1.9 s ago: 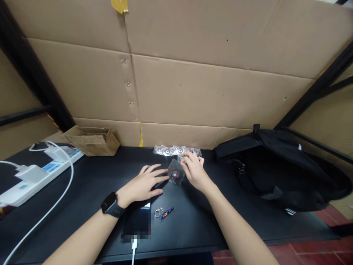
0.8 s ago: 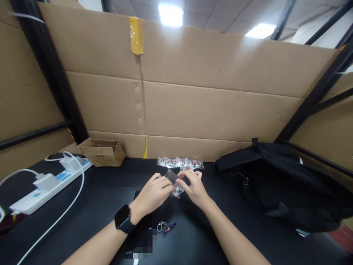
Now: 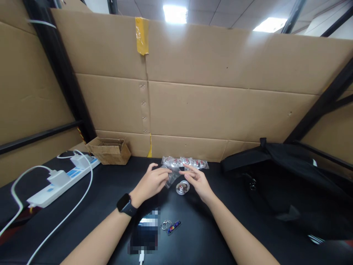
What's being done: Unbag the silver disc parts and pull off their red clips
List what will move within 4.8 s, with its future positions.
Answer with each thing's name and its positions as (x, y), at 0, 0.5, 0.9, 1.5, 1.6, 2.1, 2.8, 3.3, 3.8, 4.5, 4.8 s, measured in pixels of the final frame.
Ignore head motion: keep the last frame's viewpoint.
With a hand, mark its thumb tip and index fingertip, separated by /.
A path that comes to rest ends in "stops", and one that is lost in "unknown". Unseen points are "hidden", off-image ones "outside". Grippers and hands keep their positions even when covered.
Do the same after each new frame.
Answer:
silver disc with red clip: hidden (189, 172) (191, 172) (193, 173) (190, 175) (192, 173) (184, 195) (182, 200) stops
small clear plastic bag: (172, 176) (155, 157) (155, 160) (155, 161) (155, 161) (155, 161) (155, 161) (155, 161) (155, 161) hidden hidden
small clear plastic bag: hidden (189, 172) (191, 172) (193, 176) (189, 177) (190, 176) (186, 180) (183, 174) (181, 176) (156, 158) (156, 158)
left hand: (165, 179)/(168, 181) (159, 164)/(158, 163) (157, 165)/(158, 162) (173, 183)/(179, 174) (175, 185)/(182, 171) (177, 189)/(184, 182) (176, 190)/(181, 186) (177, 185)/(183, 176) (177, 183)/(183, 180) (158, 163)/(158, 161) (159, 163)/(158, 161)
right hand: (185, 174)/(183, 165) (194, 179)/(190, 169) (195, 177)/(192, 172) (198, 170)/(198, 172) (196, 170)/(196, 173) (196, 168)/(197, 171) (191, 173)/(189, 176) (190, 173)/(190, 169) (185, 177)/(185, 175) (192, 170)/(192, 169) (193, 170)/(193, 169)

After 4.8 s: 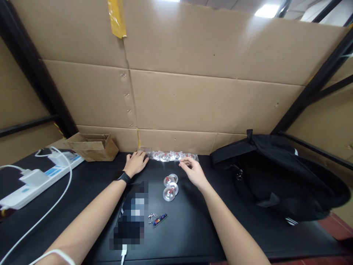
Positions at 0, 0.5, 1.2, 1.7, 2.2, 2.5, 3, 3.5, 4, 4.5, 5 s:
silver disc with red clip: hidden hidden (167, 158) (170, 169) (166, 177) (165, 179) (164, 178) (159, 181) (157, 180) (158, 180) (158, 183)
small clear plastic bag: hidden hidden (166, 158) (168, 170) (169, 176) (169, 176) (170, 174) (168, 172) (168, 168) (169, 164) (163, 165)
left hand: (148, 157)/(147, 156) (156, 161)/(161, 157) (165, 163)/(165, 159) (164, 164)/(167, 162) (167, 174)/(167, 168) (166, 171)/(164, 165) (166, 174)/(166, 166) (163, 167)/(160, 163) (164, 172)/(168, 161) (169, 185)/(172, 170) (161, 173)/(165, 175)
right hand: (181, 163)/(181, 162) (180, 166)/(179, 164) (180, 166)/(179, 167) (174, 172)/(175, 165) (173, 175)/(173, 175) (174, 175)/(176, 174) (175, 170)/(178, 170) (176, 168)/(179, 164) (175, 170)/(178, 167) (175, 171)/(177, 155) (172, 170)/(173, 160)

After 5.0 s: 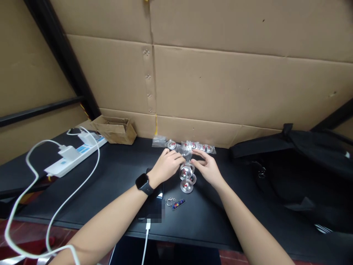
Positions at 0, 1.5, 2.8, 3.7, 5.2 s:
silver disc with red clip: (172, 145) (173, 146) (172, 154) (186, 169) (188, 170)
small clear plastic bag: (184, 154) (161, 141) stops
small clear plastic bag: (173, 145) (175, 146) (174, 156) (186, 165) (189, 156)
left hand: (181, 162)/(184, 164) (169, 154)/(176, 147) (170, 151)/(172, 151) (184, 158)/(186, 157) (182, 159)/(187, 145)
right hand: (193, 160)/(193, 150) (192, 165)/(190, 161) (192, 164)/(191, 161) (191, 164)/(192, 164) (196, 163)/(194, 152)

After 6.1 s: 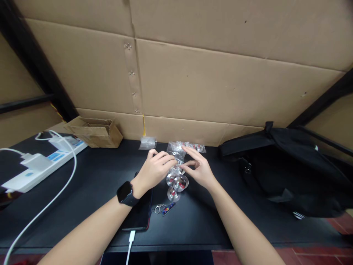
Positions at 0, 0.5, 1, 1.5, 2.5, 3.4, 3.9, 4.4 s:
silver disc with red clip: hidden hidden hidden hidden hidden (190, 148) (191, 148) (180, 167)
small clear plastic bag: (176, 152) (175, 152) (147, 139) (148, 141) stops
small clear plastic bag: hidden hidden hidden hidden hidden (191, 148) (192, 149) (180, 165)
left hand: (172, 164)/(176, 164) (172, 165)/(176, 164) (147, 146)/(150, 146) (151, 150)/(152, 146) (151, 151)/(154, 147) (156, 155)/(162, 145) (158, 157)/(164, 153) (174, 159)/(178, 159)
right hand: (182, 167)/(182, 148) (186, 164)/(181, 151) (189, 161)/(183, 153) (189, 161)/(183, 154) (190, 160)/(188, 151) (203, 154)/(193, 146) (202, 149)/(196, 146) (185, 163)/(178, 160)

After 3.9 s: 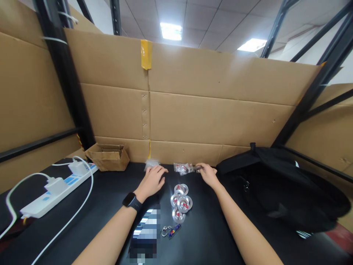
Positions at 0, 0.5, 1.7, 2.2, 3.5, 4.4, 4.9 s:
silver disc with red clip: (191, 169) (183, 185) (182, 193) (182, 193) (183, 192) (184, 189) (186, 194)
small clear plastic bag: (192, 169) (183, 183) (182, 188) (182, 188) (182, 181) (182, 174) (178, 176)
left hand: (163, 177)/(168, 173) (177, 178)/(180, 178) (179, 184)/(180, 184) (180, 184)/(182, 184) (176, 178)/(171, 170) (174, 178)/(175, 168) (177, 186)/(183, 185)
right hand: (201, 168)/(196, 166) (187, 181)/(181, 179) (185, 183)/(182, 183) (186, 183)/(183, 185) (189, 177)/(194, 165) (188, 181)/(187, 167) (184, 184)/(183, 172)

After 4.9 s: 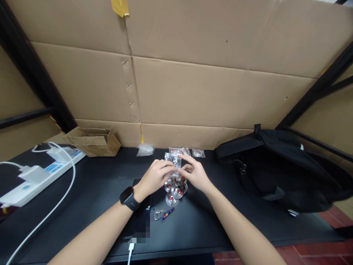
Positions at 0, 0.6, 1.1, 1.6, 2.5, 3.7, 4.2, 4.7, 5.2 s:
small clear plastic bag: (173, 161) (147, 144) (137, 143) (138, 147) (146, 146) stops
bagged silver disc: (181, 154) (181, 154) (181, 154) (181, 154) (181, 154) (180, 155) (182, 158) (186, 161) (187, 160)
left hand: (171, 172)/(177, 170) (145, 151)/(149, 148) (140, 152)/(142, 151) (140, 155)/(142, 155) (150, 158)/(150, 155) (149, 158)/(148, 152) (153, 162)/(155, 157) (157, 165)/(160, 160) (158, 166)/(161, 161)
right hand: (179, 170)/(178, 157) (183, 168)/(182, 157) (182, 167)/(182, 158) (182, 168)/(181, 160) (183, 168)/(181, 160) (183, 168)/(181, 160) (187, 169)/(184, 158) (189, 167)/(187, 162) (191, 163)/(190, 161)

